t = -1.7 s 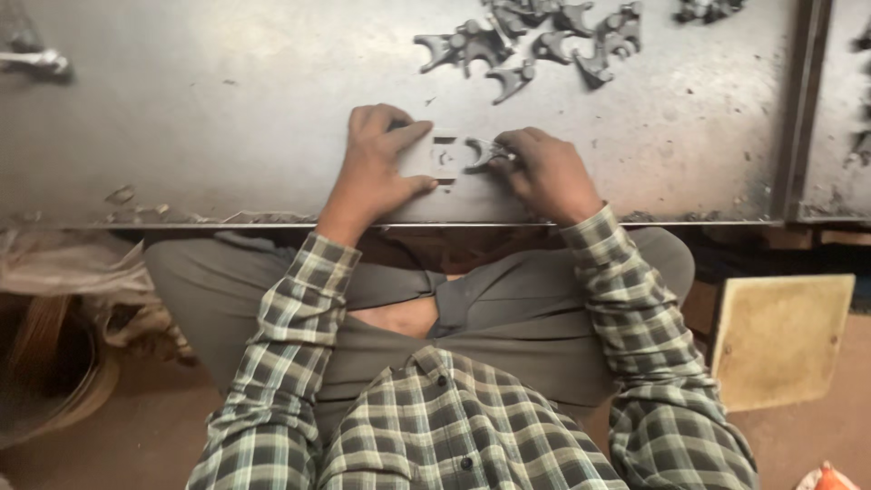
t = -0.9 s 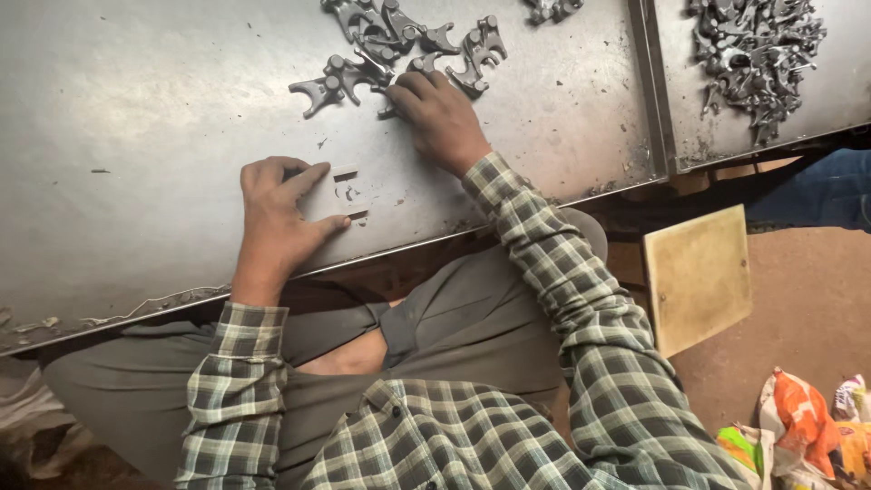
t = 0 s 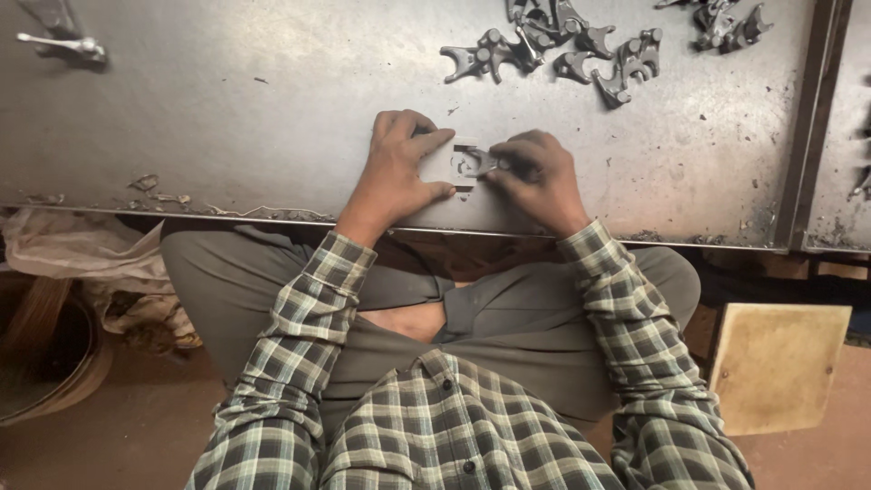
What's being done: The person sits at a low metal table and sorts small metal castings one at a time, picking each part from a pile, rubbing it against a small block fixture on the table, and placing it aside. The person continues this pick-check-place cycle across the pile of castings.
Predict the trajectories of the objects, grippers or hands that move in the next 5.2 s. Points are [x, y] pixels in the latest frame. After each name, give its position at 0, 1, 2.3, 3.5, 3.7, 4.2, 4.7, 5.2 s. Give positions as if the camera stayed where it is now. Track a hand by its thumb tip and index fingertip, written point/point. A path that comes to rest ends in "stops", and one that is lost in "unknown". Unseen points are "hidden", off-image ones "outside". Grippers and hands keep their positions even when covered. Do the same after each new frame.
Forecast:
grey metal fork casting: [612, 88] [522, 162] hidden hidden hidden hidden hidden hidden
grey metal fork casting: [573, 65] [573, 65] [554, 94] hidden hidden hidden hidden hidden
grey metal fork casting: [465, 61] [465, 61] [465, 61] [551, 145] [638, 96] hidden hidden hidden
grey metal fork casting: hidden hidden hidden [556, 72] [556, 72] [566, 115] [535, 152] [489, 156]
right hand: [496, 174]/[499, 152] [517, 175]/[527, 146] [512, 98]/[527, 85] [541, 153]/[539, 129] [596, 89]/[610, 79] [555, 121]/[552, 115] [532, 163]/[540, 136] [494, 169]/[502, 149]

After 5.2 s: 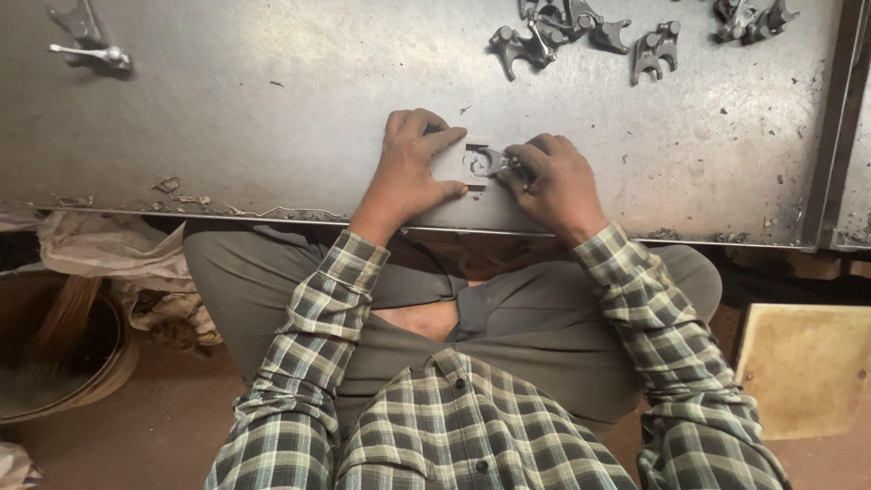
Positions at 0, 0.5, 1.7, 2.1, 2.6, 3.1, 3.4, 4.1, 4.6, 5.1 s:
grey metal fork casting: [497, 162] [681, 136] hidden hidden hidden hidden hidden hidden hidden hidden
grey metal fork casting: [646, 59] [646, 59] [555, 183] [495, 174] hidden hidden hidden hidden hidden hidden
grey metal fork casting: [667, 46] [667, 46] [667, 46] [667, 46] [667, 46] [517, 167] [493, 167] hidden hidden hidden
grey metal fork casting: [539, 46] [539, 46] [539, 46] [539, 46] [539, 46] [539, 46] [539, 46] [552, 70] [529, 162] [543, 157]
right hand: [502, 175]/[510, 155] [678, 140]/[674, 126] [552, 196]/[556, 168] [501, 187]/[502, 160] [616, 116]/[637, 92] [518, 180]/[526, 155] [500, 181]/[508, 157] [540, 82]/[547, 71] [528, 172]/[534, 147] [532, 164]/[534, 141]

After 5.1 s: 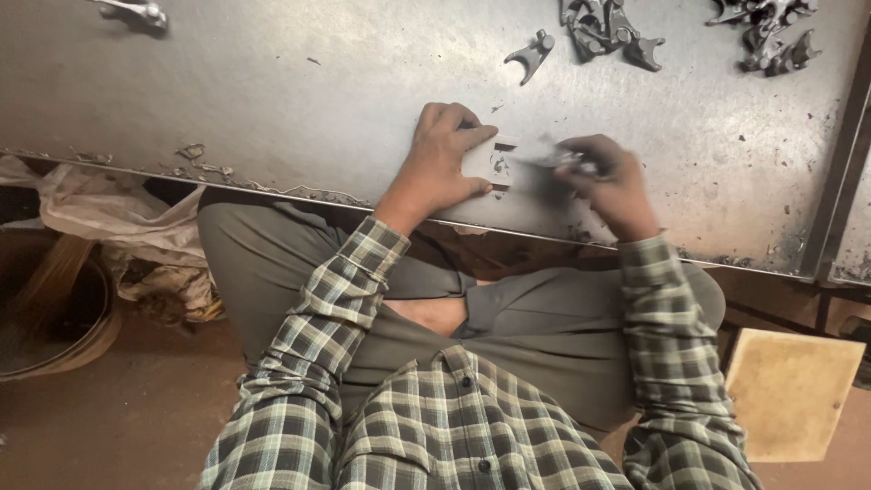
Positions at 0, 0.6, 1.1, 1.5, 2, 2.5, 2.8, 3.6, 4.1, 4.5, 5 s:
grey metal fork casting: [531, 56] [535, 79] [535, 169] [517, 167] hidden hidden hidden hidden hidden hidden hidden
grey metal fork casting: hidden hidden hidden hidden hidden hidden [552, 129] [546, 170] [584, 142] hidden hidden
grey metal fork casting: hidden hidden hidden hidden hidden hidden [579, 86] [579, 86] [579, 86] [569, 124] [565, 157]
right hand: [556, 170]/[560, 147] [548, 79]/[537, 58] [536, 180]/[542, 157] [533, 182]/[537, 156] [865, 114]/outside [552, 16]/outside [541, 130]/[550, 109] [547, 179]/[556, 159] [575, 138]/[571, 116] [555, 132]/[566, 112] [589, 165]/[594, 147]

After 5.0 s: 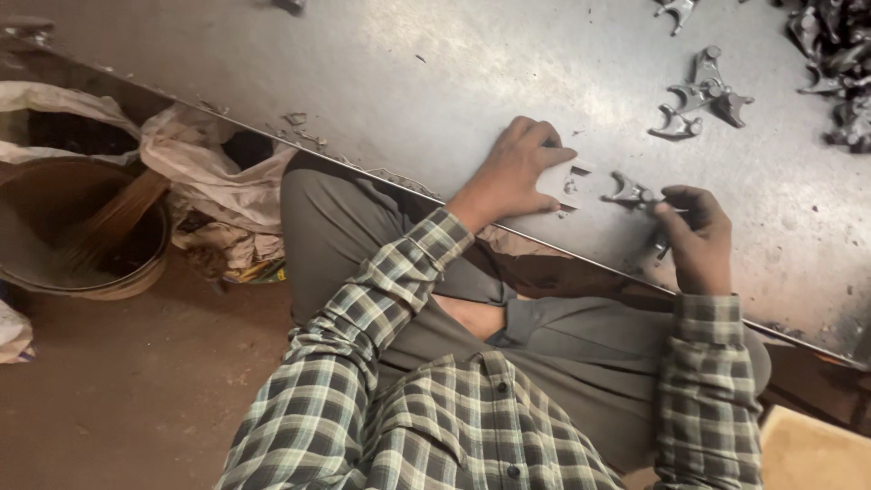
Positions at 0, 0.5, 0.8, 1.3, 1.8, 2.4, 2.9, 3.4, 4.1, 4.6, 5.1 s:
grey metal fork casting: [633, 195] [605, 198] [590, 194] hidden hidden hidden hidden hidden hidden hidden hidden
grey metal fork casting: [675, 125] [675, 125] [675, 125] [676, 128] [593, 199] [730, 190] hidden hidden hidden hidden hidden
grey metal fork casting: [691, 95] [691, 95] [691, 95] [691, 95] [691, 95] [691, 95] [678, 93] [633, 158] [627, 216] [627, 216] [618, 222]
grey metal fork casting: [731, 106] [731, 106] [731, 106] [731, 106] [731, 106] [731, 106] [714, 97] [648, 165] [699, 182] hidden hidden
grey metal fork casting: [706, 68] [706, 68] [706, 68] [706, 68] [706, 68] [706, 68] [706, 65] [653, 150] [647, 193] [647, 193] [636, 202]
left hand: [554, 206]/[573, 157] [551, 211]/[572, 158] [550, 211]/[572, 159] [550, 211]/[573, 159] [550, 210]/[572, 158] [547, 211]/[567, 158] [543, 213]/[565, 158] stops
right hand: [655, 207]/[663, 190] [605, 211]/[620, 193] [599, 211]/[612, 189] [670, 137]/[686, 127] [598, 209]/[604, 186] [751, 175]/[735, 160] [664, 60]/[724, 34] [618, 164]/[646, 150] [692, 174]/[712, 196] [813, 219]/outside [601, 198]/[622, 196]

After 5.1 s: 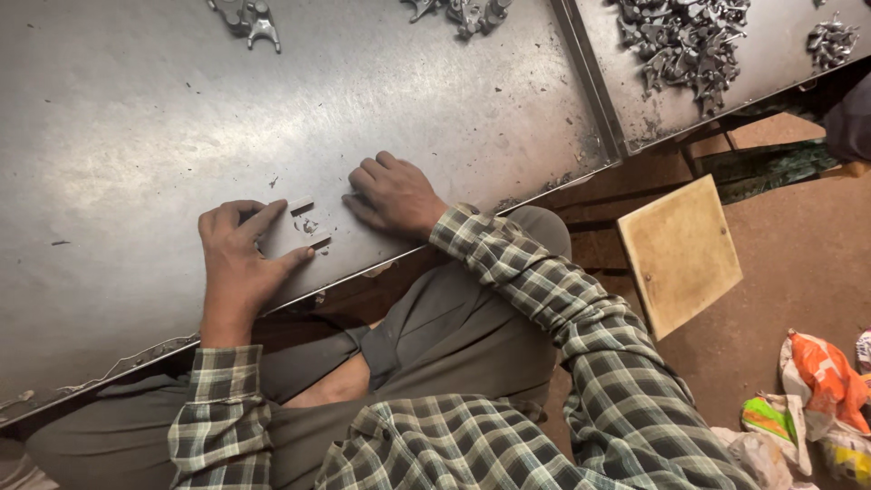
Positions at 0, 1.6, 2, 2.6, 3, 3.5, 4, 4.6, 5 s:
flat slotted metal gauge block: [297, 230] [297, 230] [297, 230] [297, 230] [297, 230] [297, 230] [297, 230] [297, 230] [251, 222]
grey metal fork casting: hidden hidden hidden [392, 146] [375, 181] [343, 208] [337, 209] [330, 213] [455, 137]
bunch of grey metal fork castings: hidden hidden [273, 49] [372, 101] stops
left hand: [308, 257]/[282, 207] [292, 247]/[262, 196] [295, 251]/[265, 198] [306, 257]/[280, 207] [307, 257]/[280, 206] [308, 256]/[282, 205] [308, 256]/[283, 204] [307, 255]/[281, 205] [270, 243]/[227, 203]

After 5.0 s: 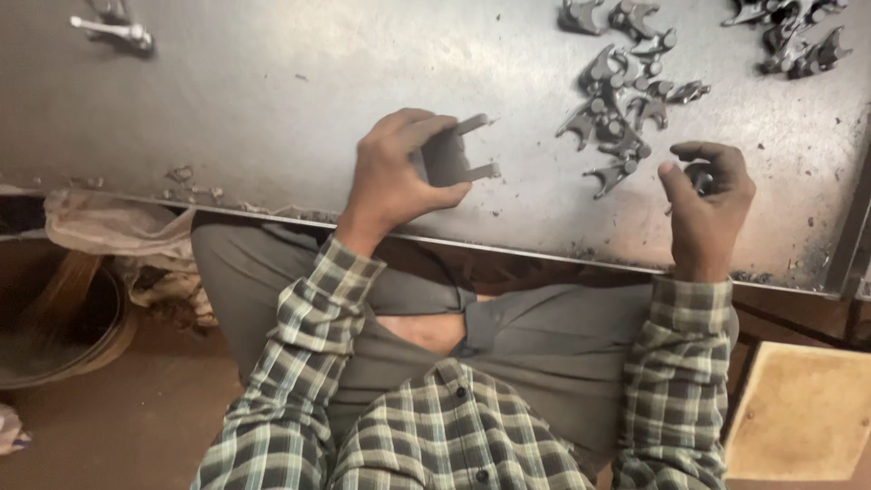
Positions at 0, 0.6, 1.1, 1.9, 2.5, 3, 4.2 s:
flat slotted metal gauge block: [452, 152] [467, 179] [483, 185] [492, 187] stops
grey metal fork casting: [611, 174] [611, 174] [589, 177] [538, 187] [649, 183] hidden hidden
grey metal fork casting: [626, 146] [626, 146] [626, 146] [626, 146] [626, 146] [624, 180] [603, 196]
left hand: [461, 184]/[450, 126] [470, 204]/[472, 148] [480, 219]/[490, 157] [487, 214]/[499, 156] stops
right hand: [666, 165]/[678, 153] [635, 187]/[629, 146] [578, 189]/[582, 171] [539, 200]/[547, 174] [643, 184]/[649, 156] [609, 181]/[623, 171] [567, 199]/[571, 166]

